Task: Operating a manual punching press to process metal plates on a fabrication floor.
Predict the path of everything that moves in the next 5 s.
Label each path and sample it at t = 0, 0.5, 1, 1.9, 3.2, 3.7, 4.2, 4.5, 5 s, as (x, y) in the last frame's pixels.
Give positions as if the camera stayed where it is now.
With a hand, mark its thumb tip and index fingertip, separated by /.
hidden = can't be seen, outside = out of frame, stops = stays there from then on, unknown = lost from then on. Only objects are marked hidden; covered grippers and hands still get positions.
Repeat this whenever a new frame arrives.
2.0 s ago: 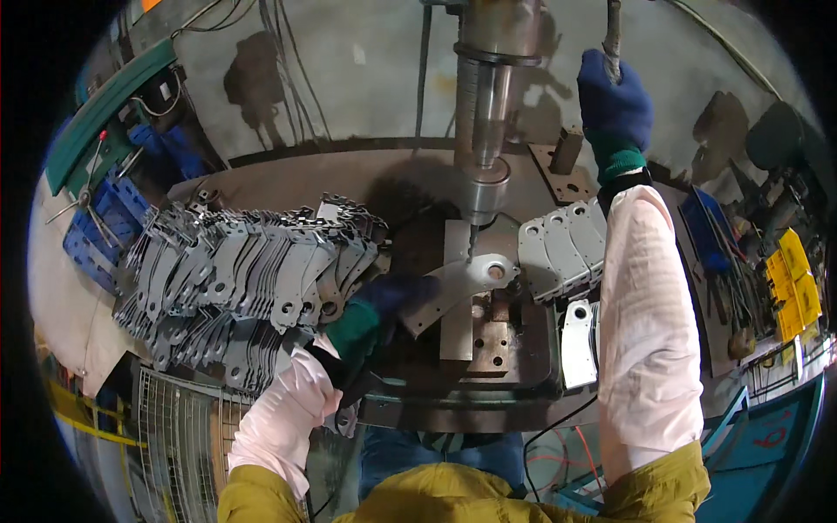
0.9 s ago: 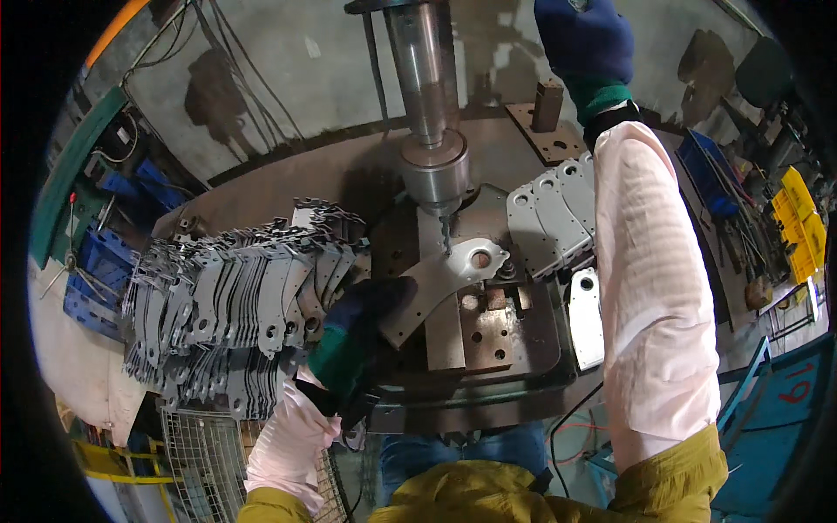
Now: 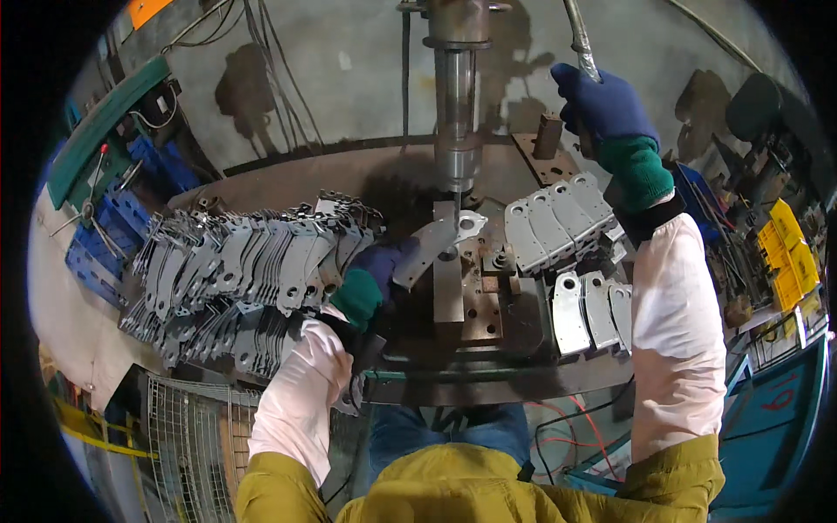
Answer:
drill press feed lever with wrapped grip: (591, 78) (585, 71) (580, 63) (582, 49) (577, 48) (589, 74) (579, 64) (573, 53) (565, 53)
curved gray metal plate with holes: (434, 243) (431, 240) (429, 242) (434, 242) (433, 240) (444, 257) (443, 258) stops
left hand: (414, 258)/(407, 259) (411, 235)/(411, 249) (400, 256)/(402, 244) (404, 238)/(406, 246) (404, 245)/(405, 245) (400, 291)/(421, 252) (405, 294)/(423, 252) (410, 271)/(420, 253) (399, 272)/(410, 263)
right hand: (554, 65)/(565, 98) (554, 59)/(564, 73) (550, 53)/(554, 72) (556, 59)/(551, 41) (546, 40)/(562, 48) (552, 66)/(564, 89) (551, 52)/(567, 72) (549, 40)/(562, 54) (542, 32)/(554, 47)

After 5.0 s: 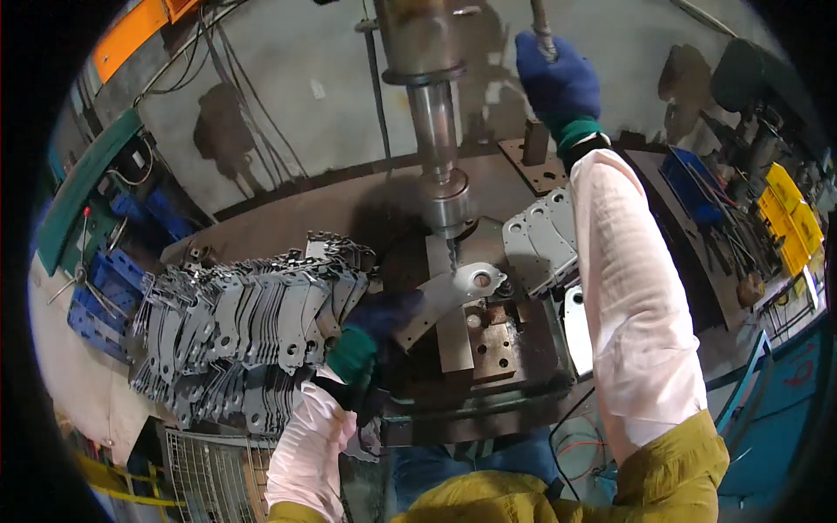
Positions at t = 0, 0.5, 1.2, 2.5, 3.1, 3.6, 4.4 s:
drill press feed lever with wrapped grip: (549, 55) (589, 91) (585, 110) (572, 64) (562, 45) (572, 38) (561, 44)
curved gray metal plate with holes: (445, 295) (430, 254) (429, 336) (452, 287) (452, 291) (460, 292) (451, 291)
left hand: (405, 311)/(415, 299) (402, 262)/(408, 270) (460, 360)/(483, 360) (422, 321)/(421, 284) (420, 327)/(414, 293) stops
right hand: (522, 36)/(536, 49) (558, 84)/(565, 114) (480, 378)/(473, 306) (539, 57)/(537, 70) (522, 48)/(539, 49) (526, 38)/(539, 43) (530, 35)/(540, 52)

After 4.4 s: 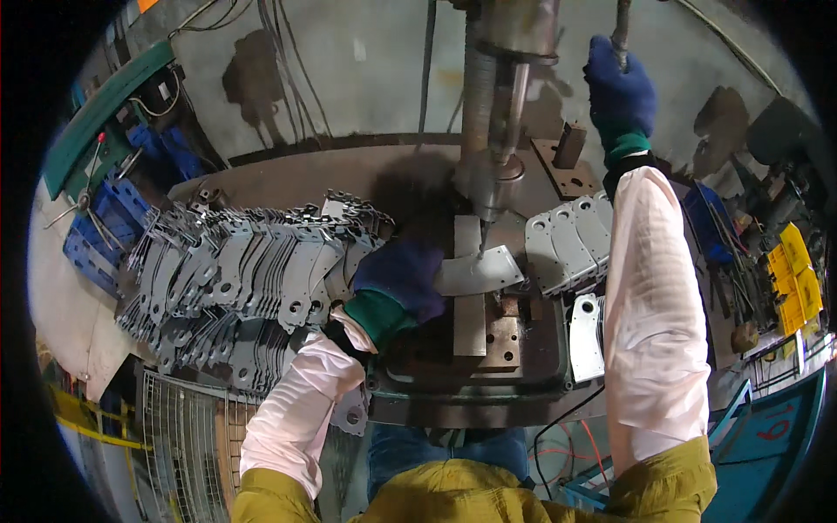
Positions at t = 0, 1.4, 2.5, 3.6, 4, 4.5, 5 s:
drill press feed lever with wrapped grip: (621, 58) (621, 61) (621, 71) (627, 84) (625, 74) (626, 70) (631, 69)
curved gray metal plate with holes: (466, 275) (439, 276) (439, 281) (440, 251) stops
left hand: (426, 300)/(430, 270) (405, 300)/(412, 261) (400, 301)/(406, 266) (407, 271)/(413, 243) (413, 270)/(415, 246) (409, 265)/(414, 242) (407, 260)/(416, 232)
right hand: (597, 41)/(600, 60) (598, 44)/(602, 69) (600, 37)/(601, 52) (604, 69)/(601, 96) (597, 64)/(605, 87) (597, 59)/(597, 79) (605, 54)/(609, 85)

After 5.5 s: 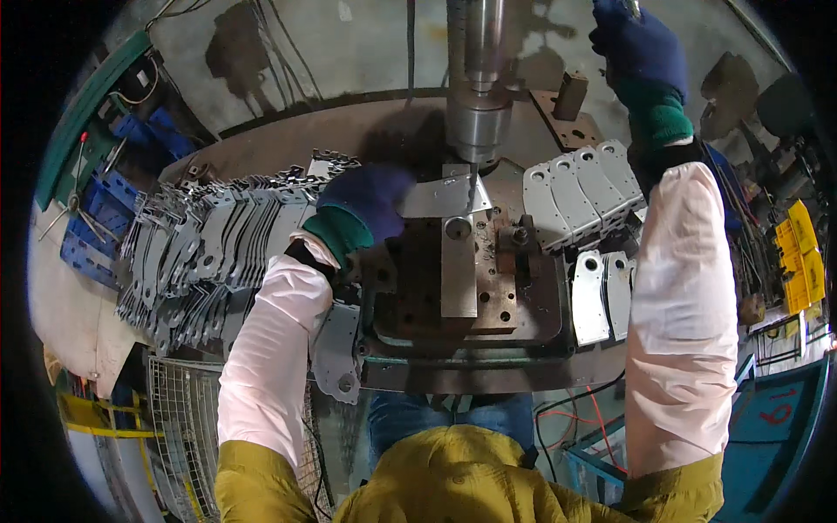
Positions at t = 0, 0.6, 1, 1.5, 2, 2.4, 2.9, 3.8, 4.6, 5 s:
drill press feed lever with wrapped grip: (634, 13) (636, 15) (628, 10) (625, 12) (621, 11) (619, 10) (615, 9) (629, 17) hidden hidden
curved gray metal plate with holes: (433, 199) (434, 201) (435, 200) (434, 203) (436, 206) (431, 207) (428, 205) (417, 196) stops
right hand: outside/(607, 34) outside/(606, 33) outside/(609, 17) outside/(603, 0) outside/(605, 1) outside outside (597, 2)/(602, 35) outside outside

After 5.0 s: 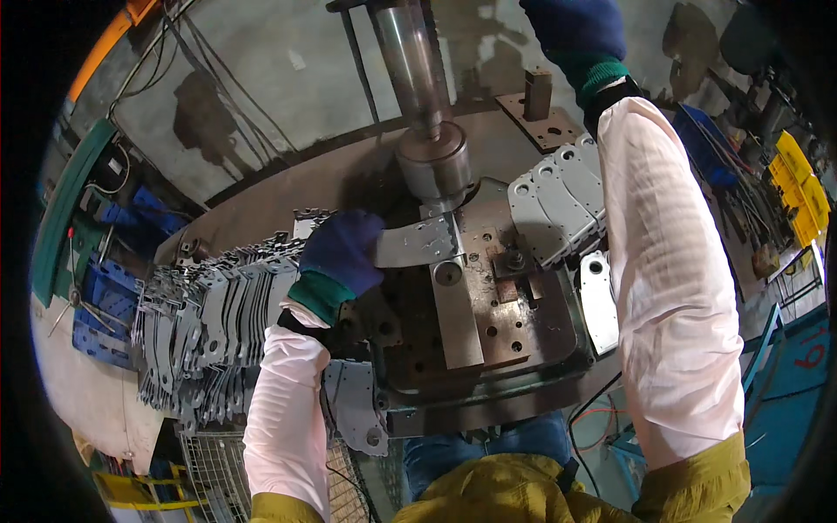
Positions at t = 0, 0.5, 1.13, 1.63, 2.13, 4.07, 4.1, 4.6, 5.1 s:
drill press feed lever with wrapped grip: hidden hidden hidden outside outside outside outside (607, 46) (607, 46)
curved gray metal plate with holes: (405, 246) (406, 246) (399, 248) (399, 243) (364, 208) (358, 417) (359, 415) stops
curved gray metal plate with holes: hidden hidden hidden hidden hidden (656, 323) (656, 323) (656, 323) (661, 293)
left hand: (378, 264)/(382, 233) (376, 267)/(380, 235) (374, 264)/(376, 236) (367, 268)/(369, 238) (372, 244)/(386, 256) (361, 450)/(365, 431) (356, 449)/(363, 430) (328, 468)/(349, 463) (393, 463)/(396, 445)
right hand: outside outside outside outside (541, 10)/(555, 28) (570, 7)/(553, 17) (579, 10)/(561, 18) (631, 269)/(644, 228) (658, 325)/(677, 297)

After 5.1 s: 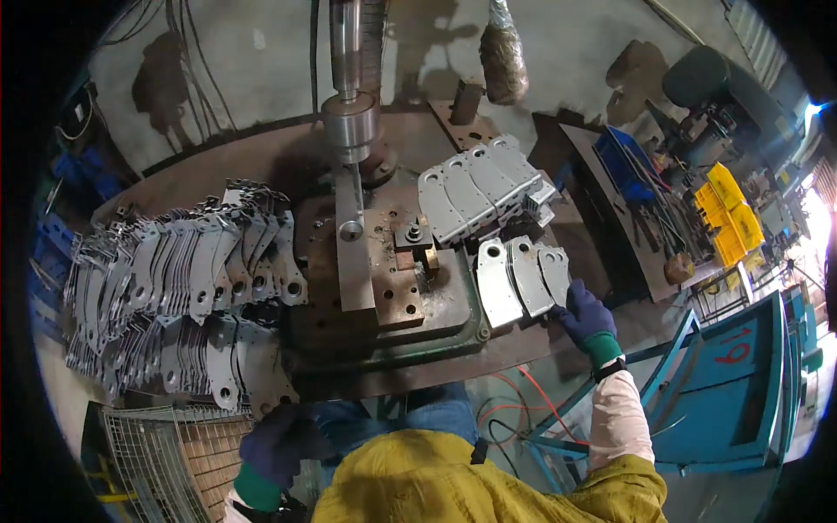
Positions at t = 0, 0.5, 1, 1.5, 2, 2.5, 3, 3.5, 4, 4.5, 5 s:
drill press feed lever with wrapped grip: (504, 55) (504, 55) (504, 55) (504, 55) (504, 20) (501, 5) outside outside outside (503, 18) (509, 26)
curved gray metal plate with holes: (556, 276) (562, 281) (322, 311) (307, 304) (327, 276) (331, 277) (328, 269) (330, 268) (330, 273) (328, 276) (347, 278)
left hand: (298, 430)/(300, 412) (370, 420)/(388, 412) (416, 409)/(408, 361) (314, 328)/(321, 312) (330, 291)/(335, 292) (325, 306)/(339, 292) (345, 300)/(347, 293) (346, 300)/(343, 294) (346, 306)/(351, 307) (341, 310)/(345, 286) (326, 282)/(329, 286)
right hand: (555, 310)/(576, 287) (576, 297)/(589, 288) (392, 389)/(397, 294) (489, 82)/(554, 6) (471, 9)/(468, 24) (468, 2)/(475, 14) outside/(480, 5) outside/(476, 4) outside/(479, 6) (467, 10)/(482, 35) (468, 18)/(483, 46)

